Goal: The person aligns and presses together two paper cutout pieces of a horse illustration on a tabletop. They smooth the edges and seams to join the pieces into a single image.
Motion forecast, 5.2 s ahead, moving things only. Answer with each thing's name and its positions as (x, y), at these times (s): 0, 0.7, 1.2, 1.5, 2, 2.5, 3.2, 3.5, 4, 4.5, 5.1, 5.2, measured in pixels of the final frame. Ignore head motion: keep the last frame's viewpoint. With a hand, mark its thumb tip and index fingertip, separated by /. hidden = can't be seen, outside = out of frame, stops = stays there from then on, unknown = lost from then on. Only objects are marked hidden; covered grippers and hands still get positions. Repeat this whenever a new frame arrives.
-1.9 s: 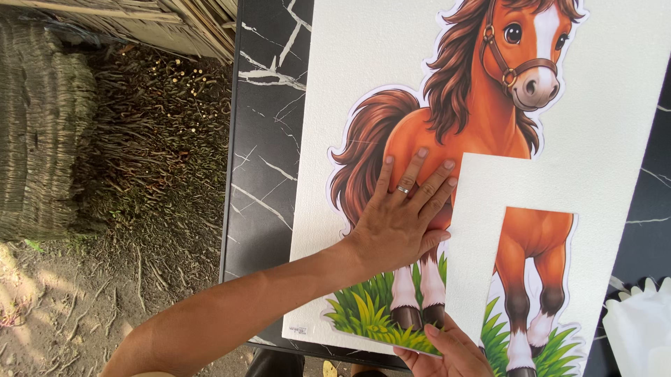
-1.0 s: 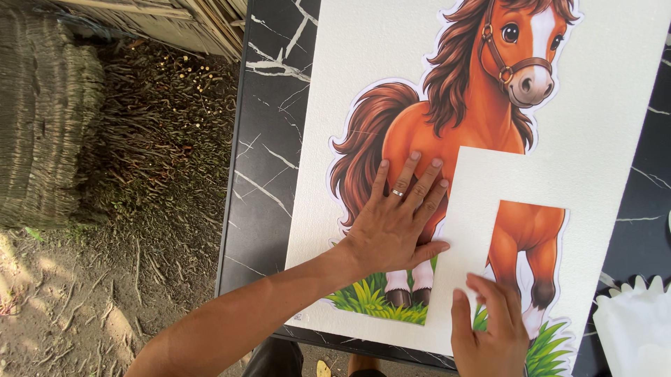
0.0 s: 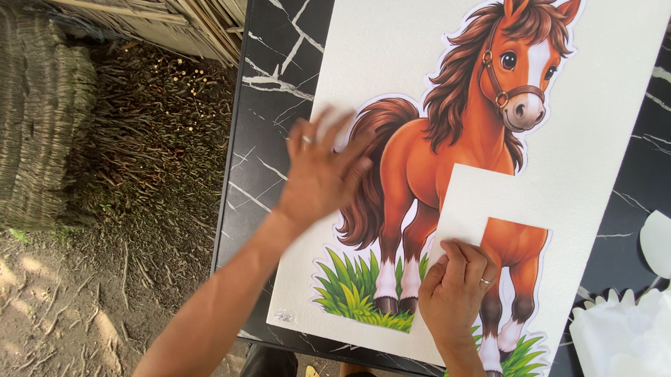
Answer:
left hand: (368, 165)/(372, 135) (360, 149)/(364, 133) (359, 146)/(365, 133) (363, 147)/(362, 133) (416, 186)/(421, 141) (419, 187)/(423, 144) (425, 198)/(438, 159) (420, 208)/(436, 170) (431, 235)/(440, 195) (426, 257)/(428, 223) (426, 284)/(424, 245) (422, 288)/(420, 247)
right hand: (444, 258)/(445, 242) (444, 256)/(445, 238) (444, 259)/(444, 241) (441, 260)/(442, 242) (440, 260)/(441, 241) (440, 257)/(442, 238) (435, 262)/(442, 240) (440, 259)/(446, 242) (453, 262)/(452, 254) (462, 270)/(457, 263) stops

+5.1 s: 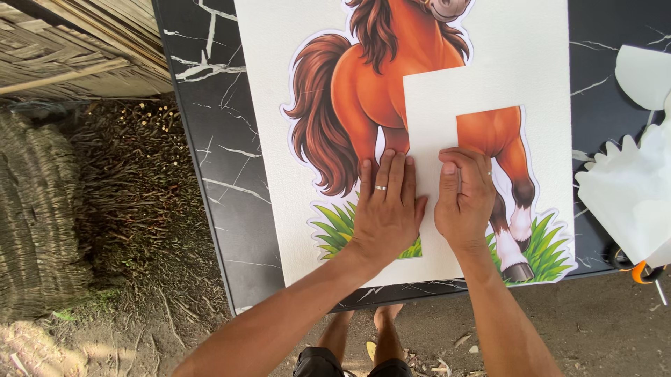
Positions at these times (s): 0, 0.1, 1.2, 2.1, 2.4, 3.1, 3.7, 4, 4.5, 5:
horse front legs sticker: (503, 196) (503, 196) (503, 196) (507, 199) (455, 207) (454, 209) (452, 204) (451, 204) (466, 197) (482, 183)
left hand: (426, 197)/(408, 158) (424, 202)/(405, 162) (401, 220)/(396, 183) (385, 221)/(353, 180) (387, 224)/(347, 182) (363, 171)/(311, 129) (358, 116)/(302, 78) (360, 120)/(300, 83) (357, 117)/(297, 79) (348, 117)/(310, 78)
right hand: (448, 160)/(442, 158) (448, 160)/(441, 158) (435, 162)/(435, 160) (426, 170)/(429, 159) (383, 177)/(376, 164) (377, 181)/(375, 165) (370, 185)/(373, 165) (374, 183)/(372, 166) (415, 154)/(405, 153) (396, 182)/(387, 147)

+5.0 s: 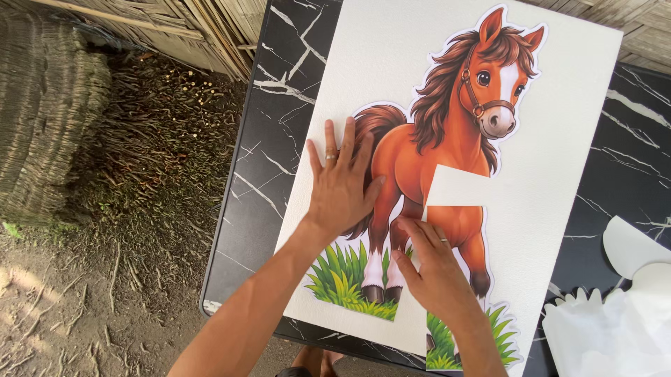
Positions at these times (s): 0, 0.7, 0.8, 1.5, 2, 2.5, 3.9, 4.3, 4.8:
left hand: (381, 181)/(366, 137) (354, 152)/(358, 133) (357, 152)/(357, 136) (347, 150)/(356, 137) (348, 148)/(358, 136) (334, 137)/(338, 104) (339, 282)/(306, 237) (373, 262)/(354, 217) (373, 242)/(365, 202)
right hand: (396, 255)/(402, 222) (403, 172)/(407, 153) (388, 161)/(390, 142) (363, 162)/(378, 147) (347, 166)/(368, 131) (349, 170)/(372, 134) (382, 211)/(380, 181) stops

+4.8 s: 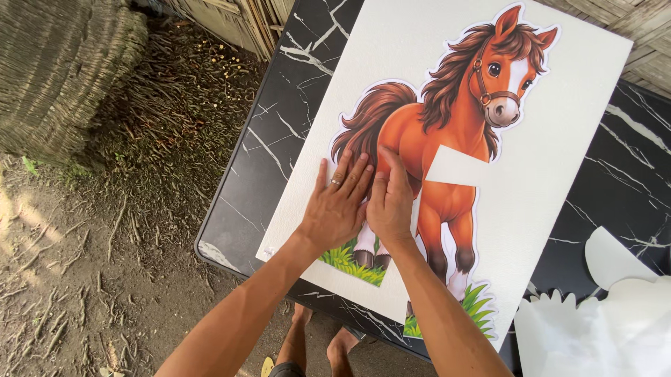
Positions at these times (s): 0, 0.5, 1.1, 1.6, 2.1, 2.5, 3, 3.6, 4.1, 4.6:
horse front legs sticker: (448, 256) (448, 256) (448, 256) (452, 267) (458, 265) (455, 261) (455, 265) (462, 257) (460, 250) (453, 248)
small white label: (268, 252) (268, 252) (270, 254) (272, 255) (243, 268) (232, 264) (233, 272) stops
left hand: (368, 205)/(367, 165) (347, 235)/(331, 196) (285, 253)/(278, 223) (266, 268)/(278, 252) (239, 268)/(235, 258) (227, 269)/(199, 262) (317, 291)/(318, 290) (402, 335)/(402, 335) (394, 319)/(400, 321) (389, 320)/(395, 323)
right hand: (383, 174)/(383, 148) (378, 174)/(379, 150) (404, 168)/(396, 152) (479, 202)/(479, 191) (472, 208)/(474, 198) (472, 208)/(472, 198) (511, 222)/(513, 209) (418, 333)/(418, 322) (403, 327)/(403, 317) (400, 327)/(399, 320)

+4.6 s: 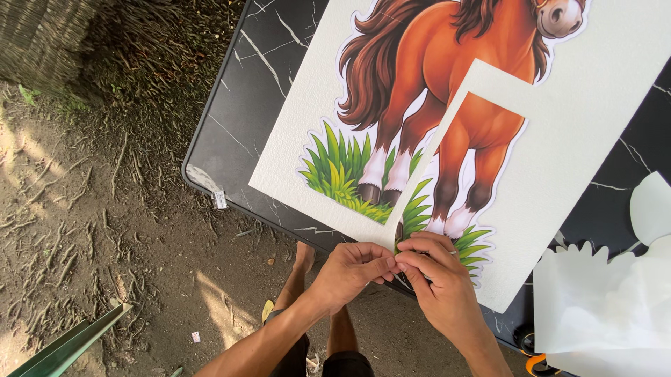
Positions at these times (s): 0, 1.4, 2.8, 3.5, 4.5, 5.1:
horse front legs sticker: (465, 183) (458, 181) (474, 112) stops
left hand: (390, 260)/(396, 264) (384, 260)/(390, 263) (405, 194)/(403, 199) stops
right hand: (401, 265)/(401, 257) (398, 272)/(393, 251) (434, 217)/(420, 195) (426, 219)/(416, 196) (424, 220)/(417, 195) (422, 214)/(417, 196)

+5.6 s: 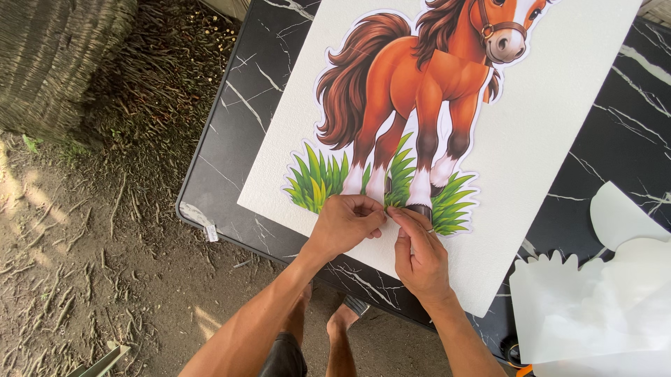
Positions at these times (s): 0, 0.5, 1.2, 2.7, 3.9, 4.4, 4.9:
horse front legs sticker: (442, 137) (444, 141) (444, 142) (441, 149) (441, 166) (402, 185) (404, 171)
white sticker backing paper: hidden hidden hidden hidden (382, 205) (286, 186) (223, 158)
left hand: (382, 216)/(381, 218) (384, 211)/(381, 221) (383, 215)/(379, 220) (383, 221)/(382, 224) (356, 211)/(356, 213) (226, 160)/(232, 163) (136, 139)/(141, 139)
right hand: (403, 229)/(395, 211) (400, 231)/(394, 216) (400, 232)/(392, 217) (390, 229)/(394, 219) (440, 215)/(447, 203) (478, 183)/(490, 167) (503, 170)/(513, 156)

